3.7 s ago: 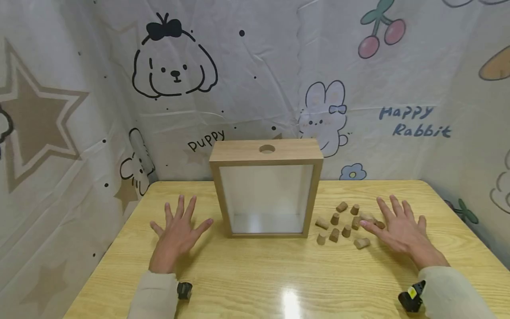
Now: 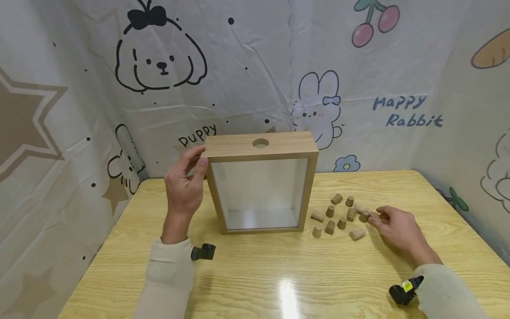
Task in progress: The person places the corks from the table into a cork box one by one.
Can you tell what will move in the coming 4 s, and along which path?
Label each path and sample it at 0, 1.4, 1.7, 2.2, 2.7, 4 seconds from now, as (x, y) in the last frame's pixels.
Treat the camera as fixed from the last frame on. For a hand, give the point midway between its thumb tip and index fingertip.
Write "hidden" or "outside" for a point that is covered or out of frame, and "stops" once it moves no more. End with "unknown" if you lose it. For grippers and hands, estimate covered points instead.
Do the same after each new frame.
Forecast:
tan tapered cork: (374, 215) (374, 209) (373, 201) (368, 183) (356, 162) (317, 123)
right hand: (369, 213) (370, 206) (368, 199) (363, 182) (351, 164) (314, 127)

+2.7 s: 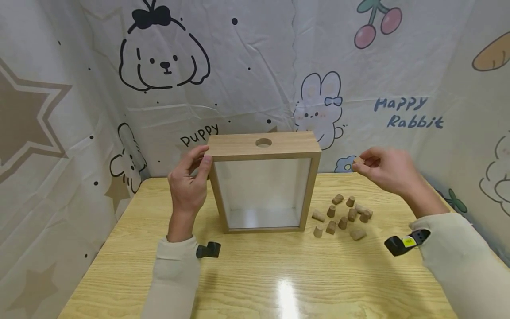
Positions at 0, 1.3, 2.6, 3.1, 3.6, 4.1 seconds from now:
tan tapered cork: (358, 162) (321, 124) (267, 130) (261, 136) (258, 206) (258, 206)
right hand: (353, 165) (317, 128) (265, 136) (260, 141) (262, 140) (287, 133)

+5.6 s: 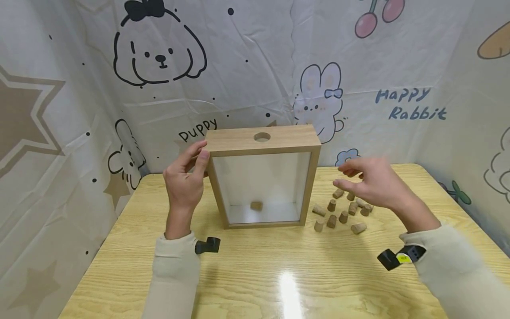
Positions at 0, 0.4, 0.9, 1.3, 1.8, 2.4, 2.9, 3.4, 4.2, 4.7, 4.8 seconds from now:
tan tapered cork: (319, 226) (319, 226) (319, 226) (319, 226) (319, 225) (320, 221) (328, 203) (334, 184) (348, 145) (342, 128) (339, 126)
right hand: (333, 176) (328, 193) (322, 210) (318, 218) (315, 222) (318, 219) (325, 202) (330, 184) (342, 150) (337, 132) (334, 129)

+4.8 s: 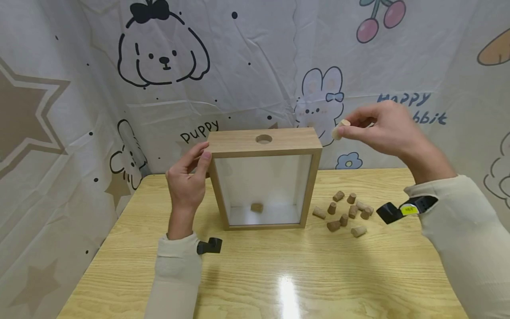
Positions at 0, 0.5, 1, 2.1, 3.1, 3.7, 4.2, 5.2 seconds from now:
tan tapered cork: (341, 128) (317, 124) (287, 125) (264, 135) (279, 203) stops
right hand: (336, 132) (313, 129) (288, 131) (265, 139) (303, 142) (332, 168) (343, 194) (351, 219)

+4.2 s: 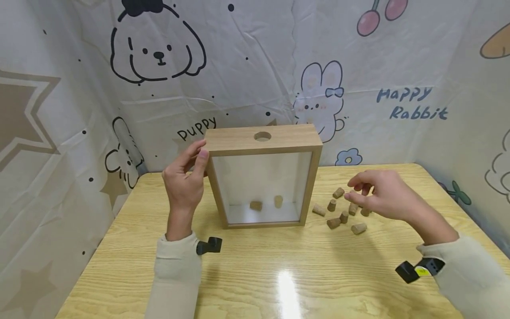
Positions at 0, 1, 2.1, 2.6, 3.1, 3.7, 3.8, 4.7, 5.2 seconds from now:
tan tapered cork: (359, 228) (359, 228) (358, 228) (356, 226) (354, 218) (352, 200) (350, 197) (347, 150) (337, 123)
right hand: (343, 192) (351, 217) (352, 227) (352, 226) (348, 217) (345, 198) (344, 194) (341, 152) (329, 127)

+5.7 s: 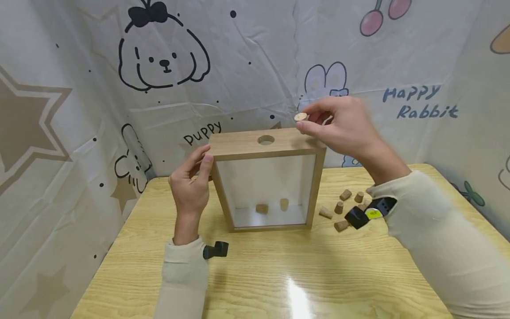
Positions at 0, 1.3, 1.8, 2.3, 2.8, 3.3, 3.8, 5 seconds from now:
tan tapered cork: (301, 119) (263, 134) (299, 210) stops
right hand: (298, 124) (261, 137) (264, 136) (295, 127) (336, 142) (345, 164) (347, 184) (348, 216)

